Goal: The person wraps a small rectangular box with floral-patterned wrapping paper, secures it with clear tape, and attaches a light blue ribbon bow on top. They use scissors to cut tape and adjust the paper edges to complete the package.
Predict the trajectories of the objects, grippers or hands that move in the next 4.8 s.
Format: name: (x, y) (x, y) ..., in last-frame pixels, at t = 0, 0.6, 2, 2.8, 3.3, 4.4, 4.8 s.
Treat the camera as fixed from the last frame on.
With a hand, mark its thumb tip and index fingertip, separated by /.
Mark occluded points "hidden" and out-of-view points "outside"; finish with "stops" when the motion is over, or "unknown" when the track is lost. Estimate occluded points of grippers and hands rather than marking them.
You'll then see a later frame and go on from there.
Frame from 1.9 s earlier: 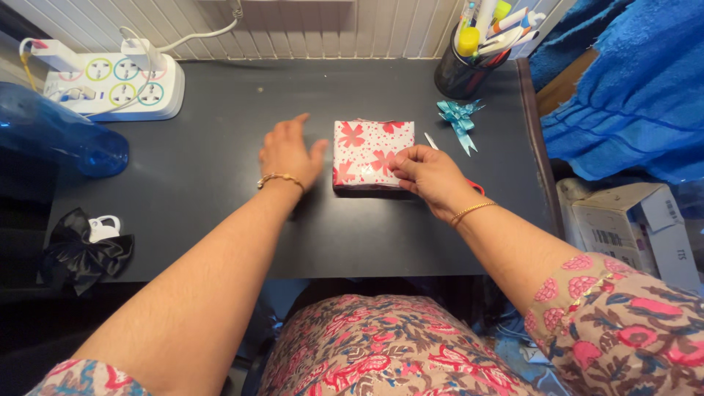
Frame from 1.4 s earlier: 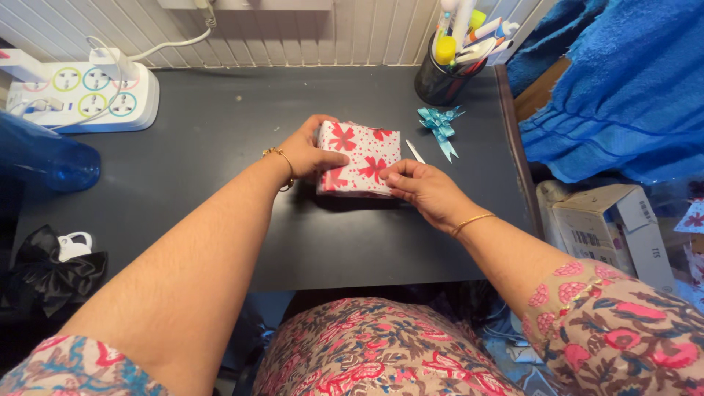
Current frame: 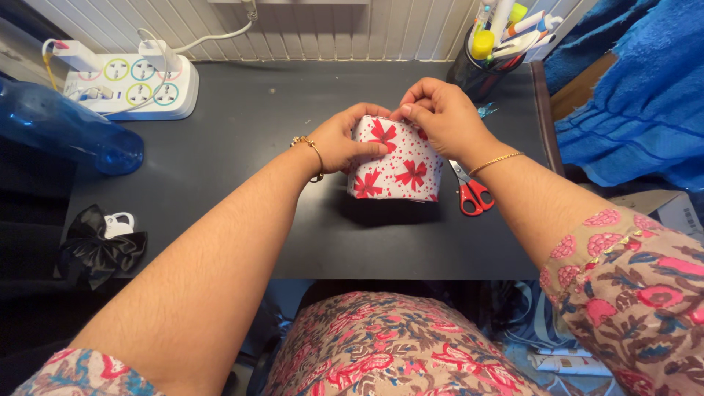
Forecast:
left hand: (388, 152)/(387, 119) (388, 146)/(382, 113) (389, 145)/(388, 114) (389, 144)/(388, 112) (397, 149)/(392, 114) (390, 140)/(391, 102) (386, 134)/(389, 99)
right hand: (405, 107)/(405, 107) (414, 107)/(416, 107) (411, 111)/(410, 108) (398, 116)/(407, 108) (406, 110)/(408, 109) (406, 124)/(396, 103) (402, 135)/(391, 114)

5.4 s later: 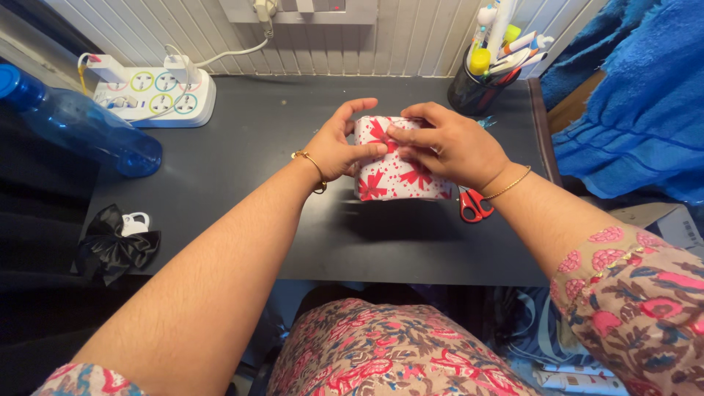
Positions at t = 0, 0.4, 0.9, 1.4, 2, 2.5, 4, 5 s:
small box in red and white wrapping paper: (401, 161) (398, 138) (396, 151) (381, 128) (374, 138) (377, 131) (398, 106) (378, 166)
left hand: (383, 153)/(372, 103) (373, 144)/(355, 85) (362, 135)/(366, 132) (346, 114)/(358, 124) (365, 132)/(368, 136) (333, 117)/(339, 123) (347, 98)/(356, 92) (362, 162)/(333, 133)
right hand: (404, 156)/(389, 132) (408, 157)/(419, 118) (412, 149)/(412, 137) (422, 123)/(411, 117) (400, 181)/(402, 124) (394, 157)/(398, 136) (418, 116)/(396, 127) (403, 190)/(417, 185)

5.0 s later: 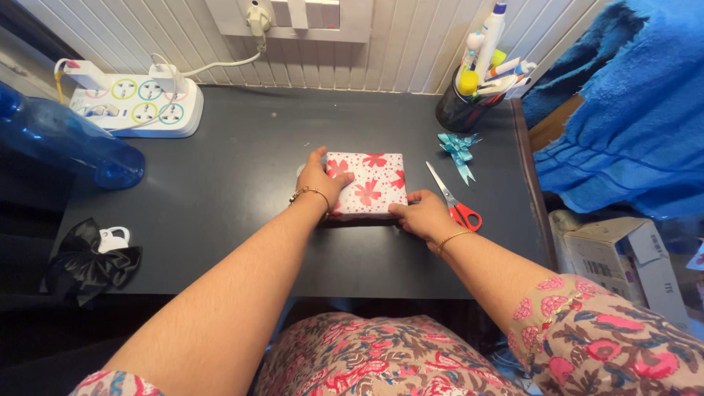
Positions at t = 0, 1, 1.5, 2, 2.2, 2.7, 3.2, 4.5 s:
light blue ribbon bow: (458, 148) (450, 141) (396, 120) (383, 116) (382, 112) (371, 125) (367, 133) (247, 176)
left hand: (351, 179)/(322, 149) (359, 150)/(357, 135) (366, 115)/(366, 114) (377, 112)/(377, 125) (382, 114)/(380, 127) (372, 126)/(370, 137) (369, 138)/(361, 143) (232, 173)/(218, 169)
right hand: (391, 207)/(405, 201) (452, 162)/(465, 146) (411, 137)/(405, 138) (404, 106)/(396, 121) (388, 115)/(394, 122) (383, 128)/(397, 114) (379, 154)/(383, 150) (435, 151)/(430, 142)

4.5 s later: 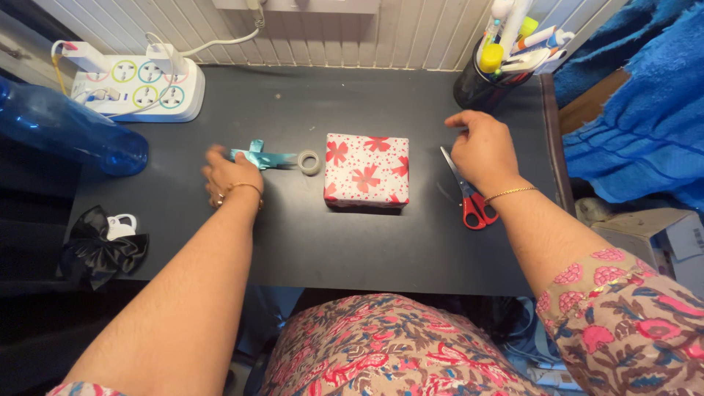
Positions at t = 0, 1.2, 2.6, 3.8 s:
red-handled scissors: (469, 197) (469, 197) (469, 197) (477, 156)
small roll of clear tape: (309, 162) (397, 86) (408, 118) (393, 96)
left hand: (241, 154)/(226, 149) (401, 101)/(386, 100) (422, 105)/(422, 89) (415, 94)/(415, 68)
right hand: (456, 132)/(451, 122) (410, 70)/(409, 77) (429, 78)/(423, 89) (480, 188)/(499, 196)

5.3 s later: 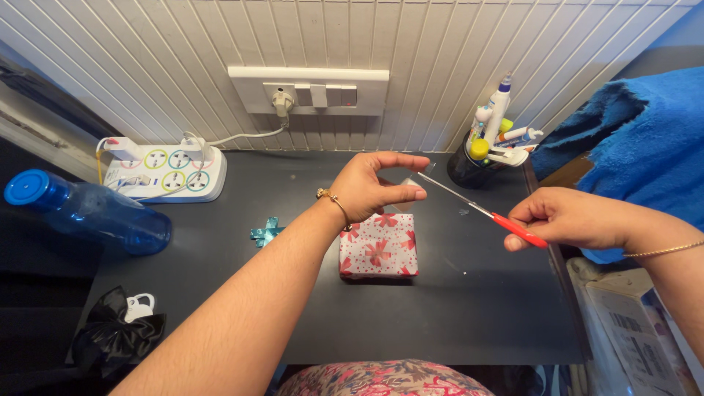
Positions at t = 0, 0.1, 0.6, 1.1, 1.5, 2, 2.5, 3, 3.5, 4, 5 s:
red-handled scissors: (489, 215) (488, 216) (491, 220) (488, 256) (476, 247) (480, 260) stops
small roll of clear tape: (408, 189) (408, 191) (414, 190) (412, 185) (409, 187) (412, 190) (395, 199) (367, 167) hidden hidden hidden
small piece of clear tape: hidden hidden (428, 174) (423, 162) (420, 159) (430, 157) (441, 151) (434, 149) (424, 153) (426, 159) (422, 159)
left hand: (420, 197)/(425, 167) (423, 199)/(429, 168) (422, 200)/(427, 170) (418, 189)/(422, 153) (418, 190)/(419, 149) (425, 192)/(427, 148) (402, 216)/(404, 151) (387, 181)/(378, 140) (412, 163)/(420, 141) (417, 161)/(421, 151) (419, 162)/(418, 152)
right hand: (503, 250)/(522, 255) (500, 250)/(524, 256) (506, 253)/(524, 258) (489, 281)/(521, 275) (483, 274)/(503, 265) (446, 153)/(440, 165) (448, 147)/(448, 156) (446, 146)/(446, 155) (437, 144)/(432, 152) (433, 153)/(428, 160) (429, 159)/(428, 156)

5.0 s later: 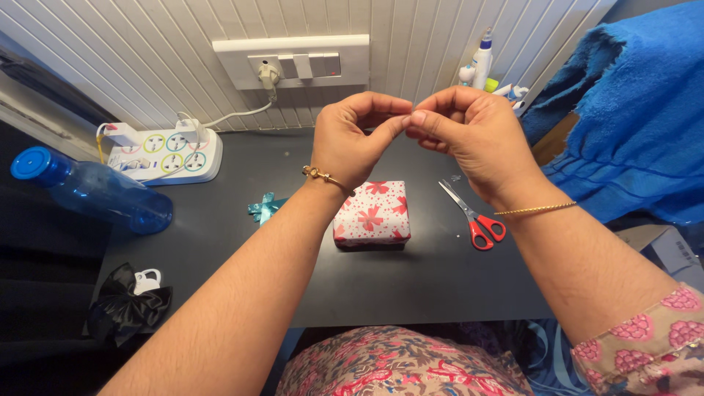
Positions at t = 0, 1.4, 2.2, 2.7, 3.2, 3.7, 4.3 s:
light blue ribbon bow: (265, 209) (265, 209) (265, 209) (265, 209) (265, 209) (265, 209) (275, 198)
small piece of clear tape: (411, 116) (421, 114) (419, 123) (418, 118) (423, 119) (415, 138) (408, 138)
left hand: (409, 119)/(407, 108) (414, 108)/(402, 90) (412, 119)/(414, 121) (415, 110)/(405, 89) (419, 114)/(409, 93) (263, 182)/(243, 162) (274, 212)/(252, 189)
right hand: (418, 114)/(418, 112) (432, 107)/(427, 104) (436, 138)/(427, 126) (432, 116)/(424, 118) (431, 119)/(427, 121) (427, 140)/(424, 144) (420, 140)/(418, 142)

